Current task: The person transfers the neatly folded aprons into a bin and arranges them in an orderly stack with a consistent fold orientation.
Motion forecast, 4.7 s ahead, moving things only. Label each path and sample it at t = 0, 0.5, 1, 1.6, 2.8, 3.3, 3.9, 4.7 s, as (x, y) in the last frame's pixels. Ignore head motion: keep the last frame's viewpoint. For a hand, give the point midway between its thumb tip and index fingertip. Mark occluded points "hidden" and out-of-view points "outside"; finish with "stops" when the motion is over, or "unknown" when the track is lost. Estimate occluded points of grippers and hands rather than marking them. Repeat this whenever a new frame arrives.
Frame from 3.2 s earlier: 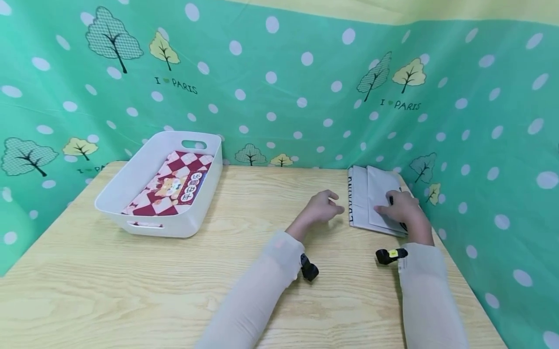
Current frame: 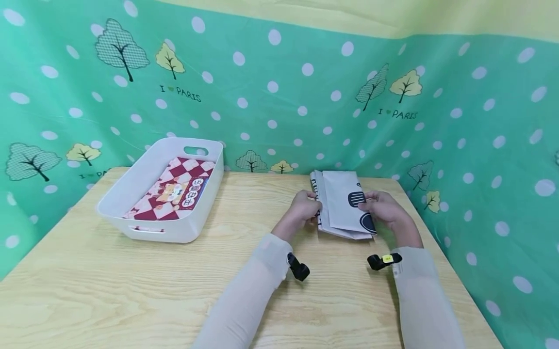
folded white apron with black utensil print: (341, 204) (334, 193) (319, 182) (295, 175) (239, 170) (216, 165) (193, 162) (176, 167)
left hand: (316, 202) (308, 191) (290, 180) (264, 173) (202, 167) (180, 166) (156, 164) (139, 166)
right hand: (358, 203) (352, 192) (337, 182) (314, 174) (261, 165) (242, 160) (217, 155) (200, 165)

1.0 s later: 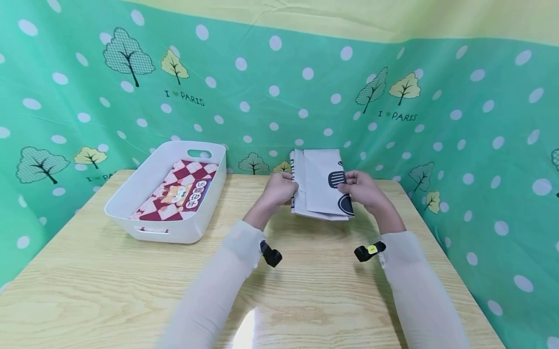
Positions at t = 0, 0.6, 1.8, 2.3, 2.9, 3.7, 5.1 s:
folded white apron with black utensil print: (320, 183) (296, 176) (242, 171) (219, 167) (197, 164) (180, 169) (177, 193)
left hand: (292, 182) (265, 174) (206, 169) (185, 168) (161, 166) (145, 168) (149, 170)
right hand: (338, 183) (315, 175) (263, 166) (244, 162) (220, 157) (203, 167) (211, 173)

